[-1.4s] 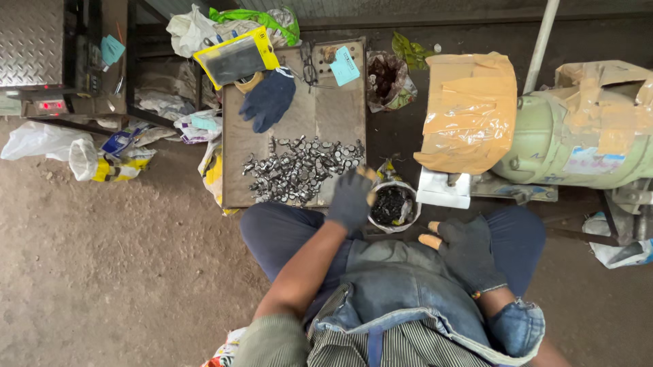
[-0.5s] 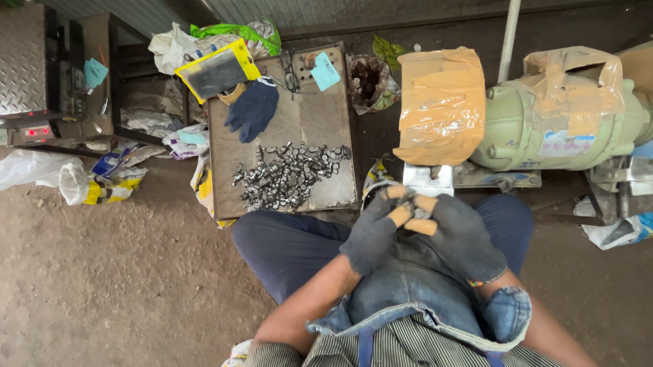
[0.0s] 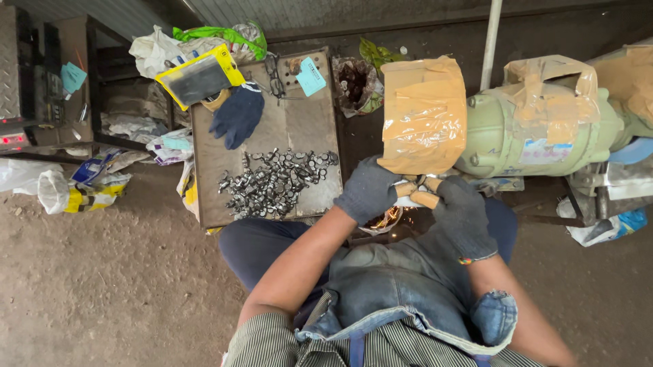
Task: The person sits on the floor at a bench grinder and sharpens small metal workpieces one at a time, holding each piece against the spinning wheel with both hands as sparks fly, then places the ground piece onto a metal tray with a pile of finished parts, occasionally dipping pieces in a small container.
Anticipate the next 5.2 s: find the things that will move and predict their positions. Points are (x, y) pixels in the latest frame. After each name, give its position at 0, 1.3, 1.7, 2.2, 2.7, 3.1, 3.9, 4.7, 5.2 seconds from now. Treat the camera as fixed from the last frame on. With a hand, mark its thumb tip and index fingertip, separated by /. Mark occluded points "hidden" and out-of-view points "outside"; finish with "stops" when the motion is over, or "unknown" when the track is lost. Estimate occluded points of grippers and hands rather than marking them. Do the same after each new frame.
small metal workpiece: hidden hidden (410, 226) (419, 185) (415, 186) hidden hidden hidden hidden
small metal workpiece: hidden hidden (319, 192) (319, 192) (319, 192) (350, 192) (419, 191) (416, 200) hidden
small metal workpiece: hidden hidden hidden hidden hidden hidden (330, 159) (330, 159) (364, 196)
left hand: (412, 186)/(409, 175) (328, 183)/(330, 168) (401, 237)/(405, 224) (410, 186)/(411, 174) (405, 196)/(402, 183) (332, 205)/(333, 183) (408, 198)/(403, 181) (398, 219)/(401, 206) (337, 157)/(338, 144)
right hand: (417, 198)/(425, 182) (409, 239)/(416, 225) (410, 232)/(402, 234) (414, 197)/(425, 182) (413, 200)/(422, 184) (404, 242)/(408, 229) (423, 204)/(433, 190) (413, 220)/(424, 203) (404, 236)/(411, 223)

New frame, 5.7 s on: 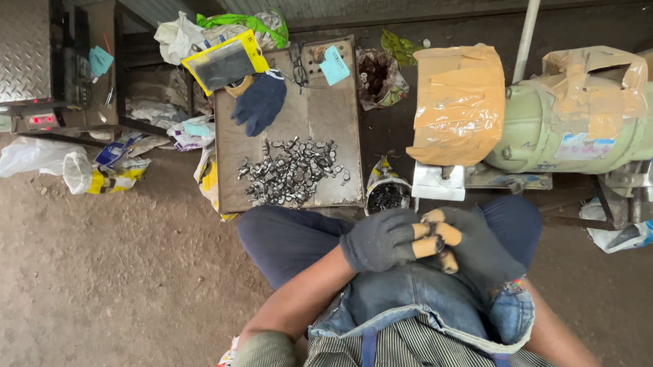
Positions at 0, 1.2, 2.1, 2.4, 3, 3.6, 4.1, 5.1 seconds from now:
small metal workpiece: (437, 241) (441, 177) hidden hidden hidden hidden hidden hidden
small metal workpiece: (346, 175) (346, 175) (424, 214) (447, 184) (443, 177) hidden hidden hidden
small metal workpiece: hidden hidden hidden hidden hidden hidden (410, 220) (440, 178)
left hand: (412, 247)/(430, 237) (431, 183)/(426, 175) (397, 237)/(410, 217) (429, 192)/(430, 165) (428, 184)/(425, 176) (351, 185)/(354, 156) (403, 218)/(408, 195) (424, 183)/(425, 173)
right hand: (432, 225)/(421, 220) (435, 190)/(448, 171) (429, 226)/(422, 214) (448, 197)/(457, 182) (440, 186)/(451, 173) (422, 234)/(425, 224) (413, 246)/(416, 211) (436, 189)/(447, 174)

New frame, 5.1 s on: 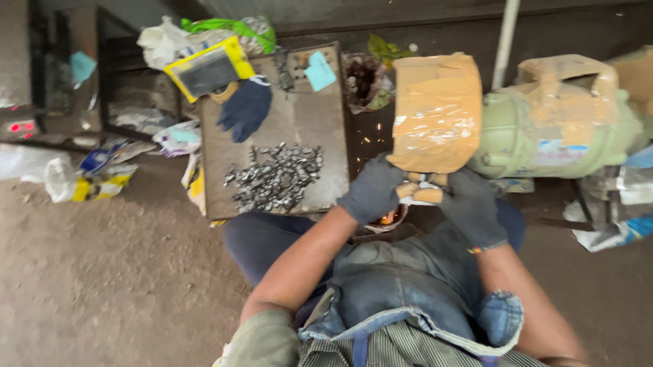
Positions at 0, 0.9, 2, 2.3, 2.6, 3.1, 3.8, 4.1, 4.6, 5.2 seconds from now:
small metal workpiece: hidden hidden hidden hidden hidden hidden (340, 187) (340, 187) (340, 187) (383, 188)
left hand: (408, 188)/(409, 179) (335, 188)/(339, 173) (419, 190)/(413, 168) (419, 190)/(418, 177) (415, 188)/(413, 178) (335, 200)/(334, 170) (414, 198)/(411, 178) (415, 189)/(410, 179) (411, 216)/(414, 200) (352, 187)/(353, 180)
right hand: (420, 195)/(431, 180) (404, 243)/(413, 230) (426, 198)/(439, 185) (427, 199)/(433, 181) (431, 192)/(438, 180) (406, 241)/(414, 229) (428, 205)/(439, 188) (424, 197)/(433, 182) (423, 219)/(435, 203) (411, 235)/(417, 220)

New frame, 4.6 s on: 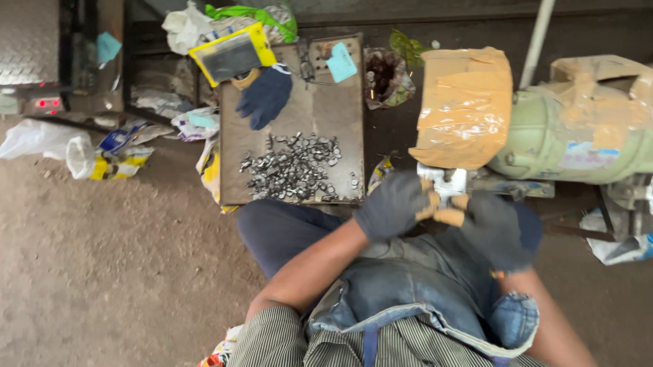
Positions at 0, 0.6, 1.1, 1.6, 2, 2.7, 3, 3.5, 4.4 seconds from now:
small metal workpiece: (354, 180) (399, 182) (447, 185) (444, 182) hidden hidden hidden hidden hidden
left hand: (427, 212)/(431, 196) (368, 181)/(369, 173) (432, 189)/(427, 175) (431, 185)/(431, 176) (415, 235)/(426, 216) (369, 195)/(374, 183) (429, 195)/(424, 176) (430, 184)/(431, 175) (345, 188)/(350, 181)
right hand: (439, 217)/(452, 201) (425, 232)/(432, 217) (443, 195)/(457, 183) (447, 189)/(455, 177) (431, 234)/(442, 217) (422, 232)/(434, 210) (443, 205)/(456, 193) (441, 190)/(447, 175) (415, 235)/(425, 222)

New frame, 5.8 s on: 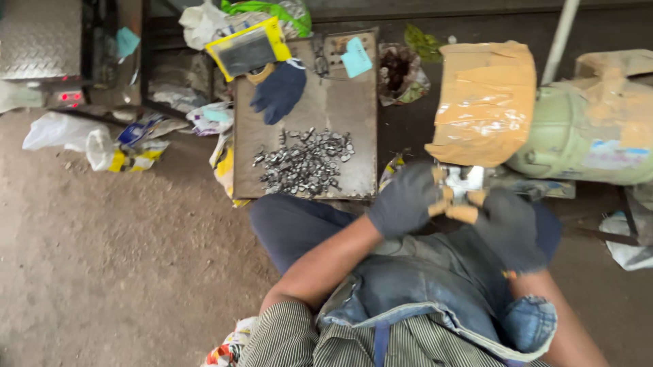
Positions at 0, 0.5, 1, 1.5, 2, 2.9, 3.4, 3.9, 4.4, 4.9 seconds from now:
left hand: (439, 208)/(441, 194) (350, 175)/(355, 165) (444, 185)/(433, 169) (446, 179)/(447, 170) (377, 210)/(383, 199) (449, 187)/(441, 167) (449, 182)/(448, 173) (345, 183)/(345, 167) (388, 200)/(397, 195) (451, 180)/(452, 165)
right hand: (452, 213)/(465, 196) (433, 234)/(439, 221) (460, 194)/(475, 184) (453, 188)/(464, 172) (435, 237)/(442, 223) (461, 197)/(475, 184) (456, 187)/(466, 172) (440, 239)/(440, 229) (439, 227)/(440, 207) (458, 192)/(469, 180)

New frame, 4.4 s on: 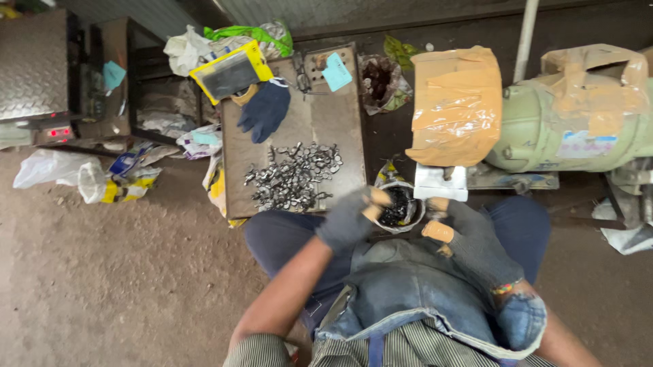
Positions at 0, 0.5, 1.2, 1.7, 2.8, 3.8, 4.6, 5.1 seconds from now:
small metal workpiece: hidden (447, 180) (436, 226) hidden hidden hidden hidden hidden
left hand: (378, 207)/(387, 200) (437, 182)/(436, 167) (419, 229)/(425, 217) (337, 196)/(339, 184) (429, 184)/(431, 175) (350, 188)/(347, 175) (440, 183)/(440, 169) (434, 189)/(432, 178)
right hand: (430, 229)/(429, 209) (444, 193)/(454, 180) (437, 233)/(445, 218) (423, 237)/(428, 225) (446, 190)/(445, 173) (422, 237)/(429, 218) (444, 193)/(452, 176) (441, 194)/(456, 181)

